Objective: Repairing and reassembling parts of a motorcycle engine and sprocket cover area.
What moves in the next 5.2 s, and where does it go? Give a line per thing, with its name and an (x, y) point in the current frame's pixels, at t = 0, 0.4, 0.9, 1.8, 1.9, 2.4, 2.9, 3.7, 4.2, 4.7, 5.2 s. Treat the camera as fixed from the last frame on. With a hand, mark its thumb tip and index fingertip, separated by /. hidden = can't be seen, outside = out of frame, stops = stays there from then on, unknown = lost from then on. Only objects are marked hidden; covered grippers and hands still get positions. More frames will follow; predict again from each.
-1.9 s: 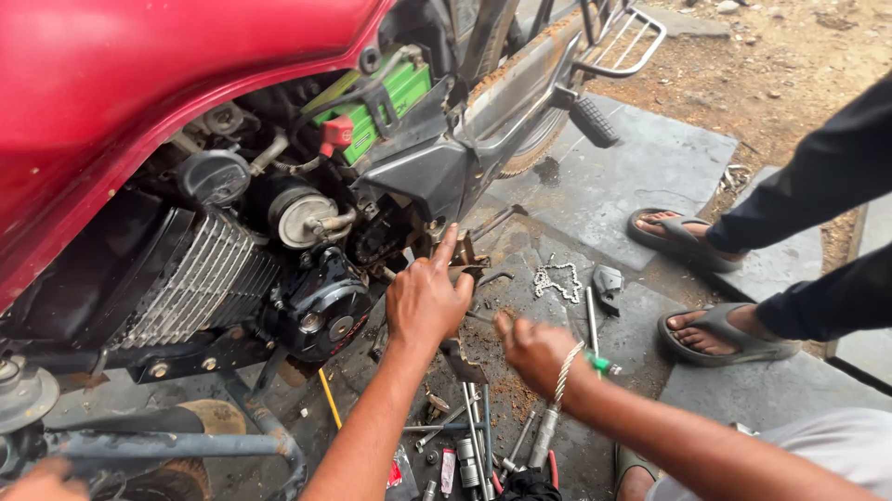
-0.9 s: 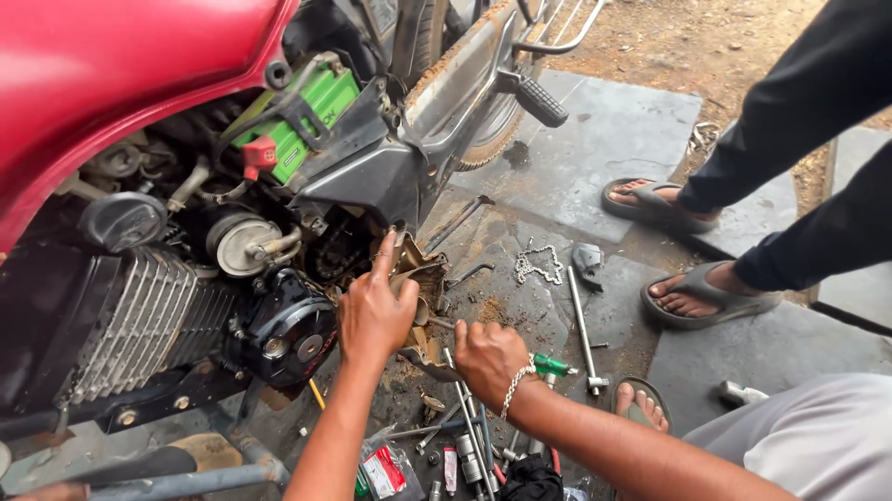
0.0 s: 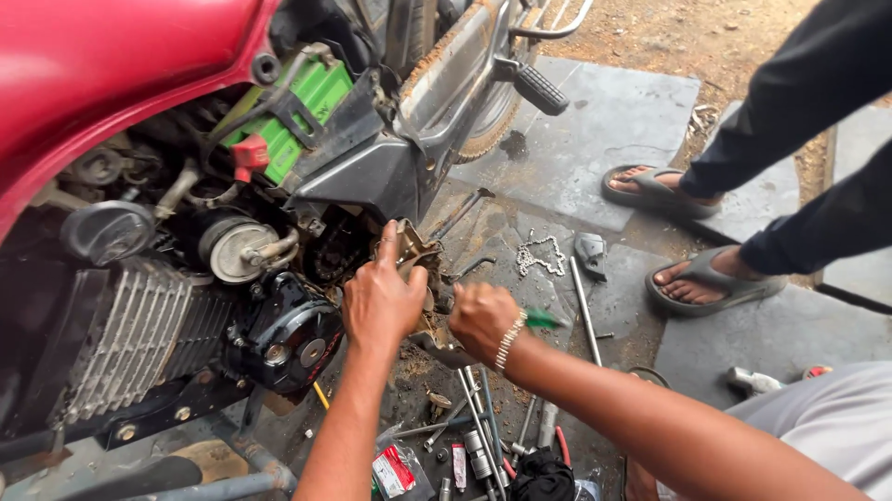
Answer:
sprocket cover: (428, 295) (426, 291) (417, 288) (409, 285) (408, 283) (405, 288) (410, 290) (414, 286) (418, 283) (423, 278) (425, 268)
green-handled steel screwdriver: (499, 306) (499, 305) (504, 306) (503, 331) (498, 321) (491, 342) (481, 331) (479, 315) (506, 331) (492, 350) (547, 356)
left hand: (414, 267)/(383, 220) (413, 266)/(384, 217) (414, 272)/(386, 218) (393, 269)/(364, 219) (389, 268)/(356, 223) (385, 271)/(352, 229) (393, 273)/(363, 226) (397, 270)/(367, 223) (407, 268)/(384, 217) (410, 262)/(384, 210) (419, 260)/(394, 209)
right hand: (457, 305)/(476, 300) (469, 300)/(473, 286) (473, 295)/(471, 283) (463, 312)/(468, 319) (464, 299)/(468, 309) (463, 323)/(455, 323) (464, 319)/(456, 317) (461, 302)/(449, 291) (478, 329)/(467, 325) (470, 332)/(464, 332) (521, 346)/(519, 342)

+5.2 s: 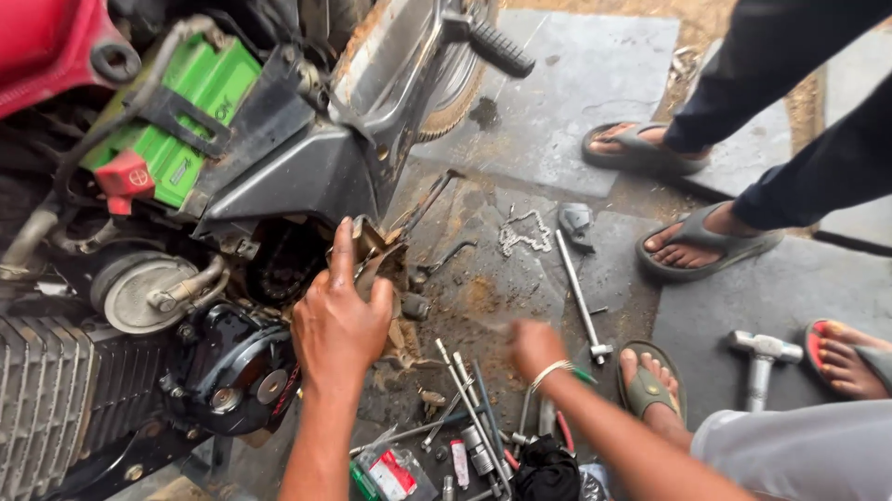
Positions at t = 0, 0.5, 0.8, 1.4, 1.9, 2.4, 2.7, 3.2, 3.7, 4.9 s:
sprocket cover: (386, 285) (377, 267) (377, 268) (382, 261) (388, 295) (423, 294) (398, 304) (393, 307) (393, 294) (408, 294)
green-handled steel screwdriver: (541, 351) (565, 423) (515, 421) (419, 415) (555, 382) (600, 343) (579, 323) (533, 289) (516, 263) (501, 322)
black rag: (546, 470) (546, 470) (547, 489) (433, 471) stops
left hand: (377, 276)/(340, 219) (385, 270)/(342, 208) (385, 274)/(339, 213) (388, 271)/(352, 209) (389, 293)/(355, 218) (429, 291)/(457, 253) (391, 306)/(369, 226) (375, 282)/(345, 214) (384, 276)/(362, 206) (402, 273)/(376, 204)
right hand: (511, 342)/(509, 338) (515, 430)/(527, 417) (508, 467)/(518, 465) (407, 455)/(416, 445) (525, 383)/(532, 381) (554, 337)/(560, 332) (534, 305)/(533, 301) (497, 279)/(463, 255) (472, 265)/(456, 250) (458, 309)/(445, 283)

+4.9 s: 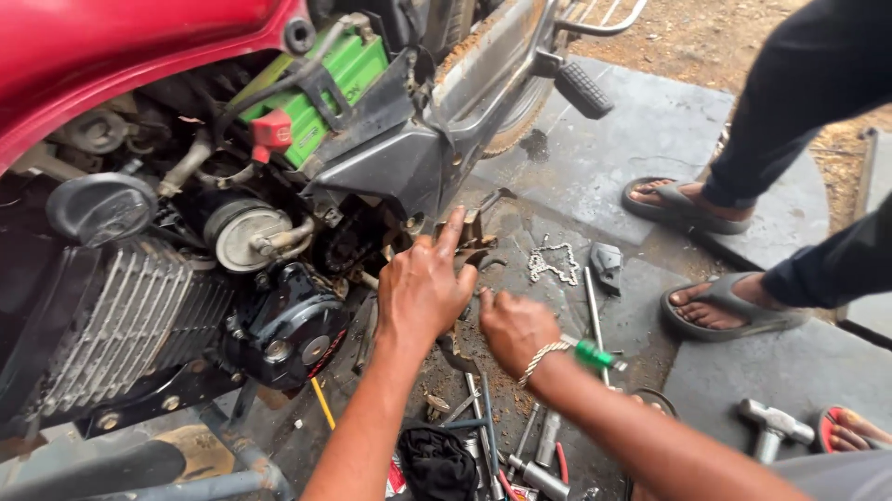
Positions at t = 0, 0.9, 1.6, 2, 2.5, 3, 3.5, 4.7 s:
sprocket cover: (467, 285) (463, 279) (465, 288) (458, 329) (397, 329) (410, 357) (428, 321) (436, 372)
green-handled steel screwdriver: (537, 330) (544, 337) (556, 362) (558, 380) (561, 401) stops
left hand: (465, 266)/(457, 203) (463, 262)/(449, 199) (466, 290)/(457, 219) (452, 332)/(451, 301) (379, 337)/(360, 328) (409, 406)/(392, 394) (440, 411)/(432, 412) (346, 375)/(365, 365)
right hand: (497, 312)/(487, 288) (500, 317)/(497, 307) (504, 360)/(493, 352) (539, 379)/(539, 365) (509, 332)/(518, 327) (455, 322)/(467, 303) (440, 256)/(469, 272) (457, 296)/(471, 310)

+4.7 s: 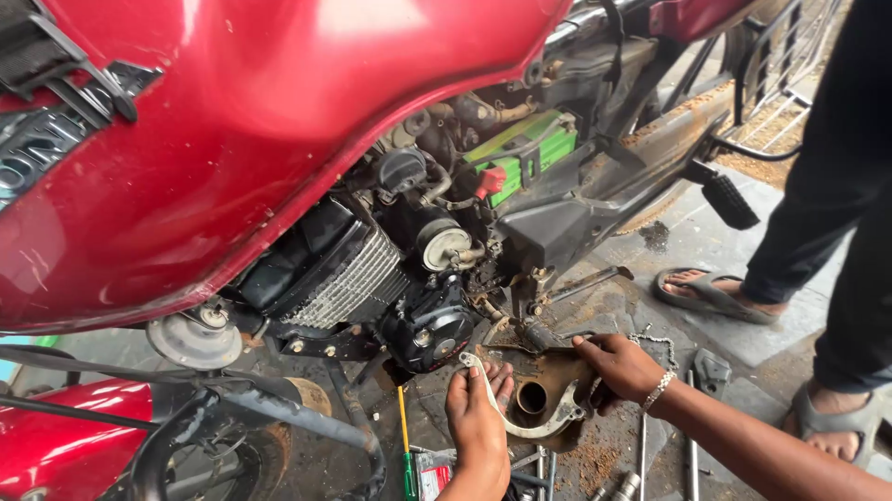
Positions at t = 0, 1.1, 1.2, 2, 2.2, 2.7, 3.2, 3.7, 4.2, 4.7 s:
sprocket cover: (538, 395) (539, 391) (542, 391) (556, 374) (553, 371) (544, 375) (544, 379) (533, 366) (531, 361) (522, 360)
curved metal chain guide: (527, 430) (536, 428) (537, 431) (524, 408) (522, 408) (525, 419) (521, 416) (512, 412) (535, 411) (527, 408)
left hand: (473, 369)/(487, 368) (500, 383)/(465, 371) (496, 381)/(452, 369) (472, 379)/(483, 369) (469, 380)/(483, 366) (497, 391)/(503, 376) (477, 383)/(496, 371) (468, 375)/(466, 353) (458, 366)/(463, 356) (451, 365)/(451, 353)
right hand: (577, 339)/(578, 356) (582, 328)/(587, 342) (585, 327)/(585, 343) (527, 432)/(508, 380) (530, 434)/(507, 382) (533, 445)/(523, 413) (533, 446)/(510, 398) (545, 408)/(531, 362) (590, 387)/(583, 285) (588, 371)/(585, 310)

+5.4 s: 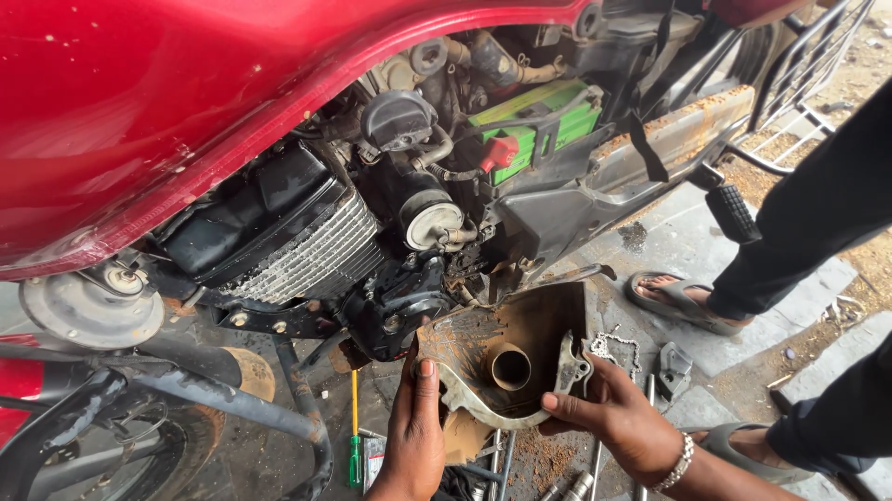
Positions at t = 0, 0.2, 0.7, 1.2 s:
sprocket cover: (507, 362) (514, 361) (544, 361) (578, 357)
curved metal chain guide: (507, 420) (514, 411) (528, 405) hidden
left hand: (423, 362)/(429, 344) (427, 356)/(428, 335) (545, 443)/(560, 389) (563, 427)/(540, 362)
right hand: (554, 393)/(584, 365) (559, 389)/(558, 362) (587, 382)/(584, 382) (702, 355)/(643, 365)

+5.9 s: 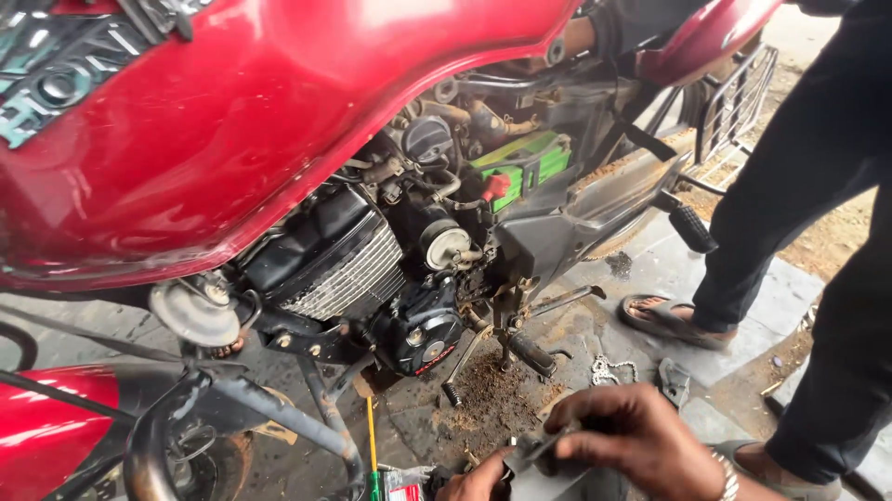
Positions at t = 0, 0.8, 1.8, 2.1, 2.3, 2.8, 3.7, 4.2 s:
sprocket cover: (546, 470) (545, 462) (497, 405) (499, 405) (503, 412) (497, 405) (577, 394) (573, 355)
dark cover bolt: (546, 445) (542, 452) (573, 438) (572, 442) hidden hidden hidden hidden
left hand: (508, 487)/(504, 443) (501, 479)/(504, 442) (483, 433)/(463, 393) (485, 446)/(462, 396) (491, 456)/(468, 395) (479, 440)/(460, 394) (578, 446)/(554, 390) (576, 411)/(534, 364)
right hand: (563, 447)/(560, 430) (564, 476)/(550, 454) (597, 464)/(575, 442) (584, 456)/(582, 451) (573, 462)/(585, 457) (562, 443)/(555, 442) (606, 391)/(596, 361) (605, 358)/(590, 330)

